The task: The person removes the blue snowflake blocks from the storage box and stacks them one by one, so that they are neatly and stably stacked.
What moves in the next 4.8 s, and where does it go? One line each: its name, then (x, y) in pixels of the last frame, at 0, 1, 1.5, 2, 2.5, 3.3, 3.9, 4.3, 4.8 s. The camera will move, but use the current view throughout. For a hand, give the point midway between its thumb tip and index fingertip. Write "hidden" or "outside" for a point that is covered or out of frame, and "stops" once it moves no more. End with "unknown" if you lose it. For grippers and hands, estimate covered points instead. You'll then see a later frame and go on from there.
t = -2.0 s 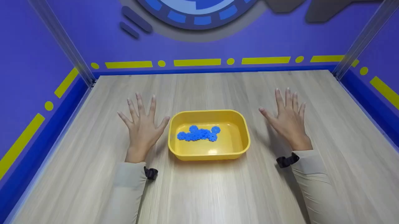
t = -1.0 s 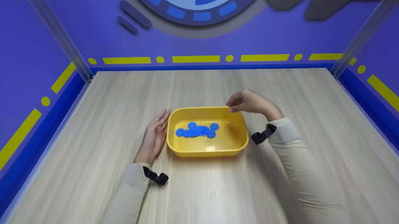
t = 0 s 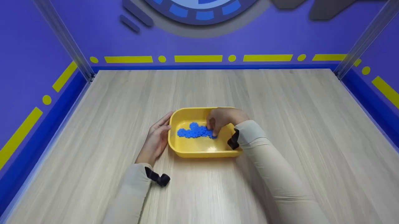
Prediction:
blue snowflake block: (213, 135) (212, 134) (215, 128) (221, 121) (235, 115) (256, 118) (263, 126) (266, 127) (266, 128)
right hand: (214, 135) (214, 133) (217, 128) (224, 120) (238, 115) (261, 119) (268, 125) (269, 128) (270, 128)

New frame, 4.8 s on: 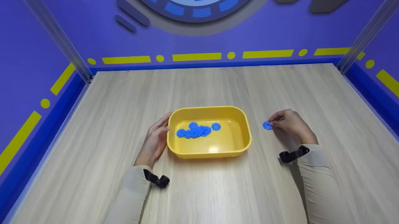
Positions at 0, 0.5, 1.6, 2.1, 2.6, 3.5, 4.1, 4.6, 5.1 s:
right hand: (272, 126) (272, 126) (246, 107) (224, 116) (217, 126) (219, 134) (220, 136) (219, 133) (220, 127)

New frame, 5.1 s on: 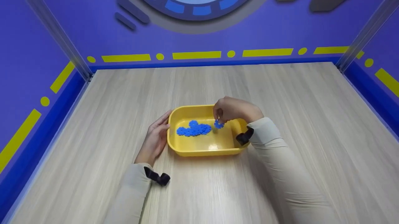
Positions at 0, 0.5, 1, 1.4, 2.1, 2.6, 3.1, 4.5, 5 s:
blue snowflake block: (219, 124) (225, 117) (236, 112) (247, 110) (263, 119) (267, 122) stops
right hand: (221, 125) (228, 119) (240, 112) (251, 111) (268, 119) (272, 123) (273, 124) (268, 116) (255, 107)

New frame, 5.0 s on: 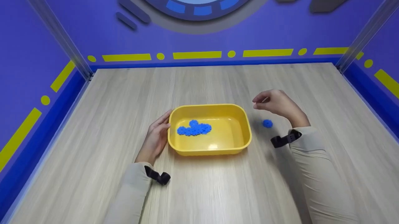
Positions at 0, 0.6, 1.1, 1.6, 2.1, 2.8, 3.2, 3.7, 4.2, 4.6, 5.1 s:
blue snowflake block: (206, 128) (206, 128) (206, 128) (206, 128) (205, 129) (208, 128) (214, 126) (219, 120) (228, 115) (240, 113) (253, 113)
right hand: (256, 107) (229, 110) (215, 120) (210, 129) (210, 132) (213, 129) (217, 126) (221, 120) (232, 115) (243, 113) (257, 113)

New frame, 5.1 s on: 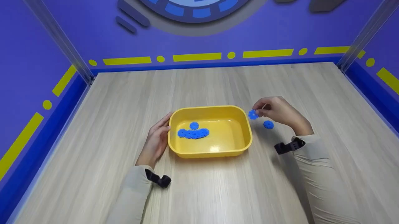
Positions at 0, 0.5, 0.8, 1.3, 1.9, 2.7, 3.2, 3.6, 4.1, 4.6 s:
blue snowflake block: (253, 114) (263, 120) (266, 122) (269, 122) stops
right hand: (257, 114) (267, 119) (270, 120) (273, 122) (273, 123) (272, 120) (265, 112) (254, 108) (232, 110) (216, 123)

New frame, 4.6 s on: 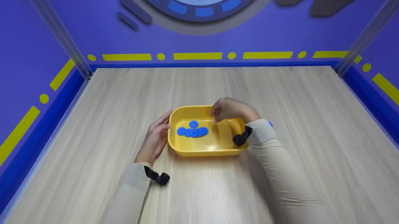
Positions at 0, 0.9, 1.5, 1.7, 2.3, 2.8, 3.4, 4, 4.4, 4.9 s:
blue snowflake block: (201, 132) (201, 132) (202, 132) (203, 130) (204, 128) (210, 123) (222, 118) (240, 115) (250, 114) (259, 118)
right hand: (216, 122) (205, 133) (207, 132) (207, 131) (209, 128) (214, 122) (225, 118) (242, 115) (254, 115) (263, 118)

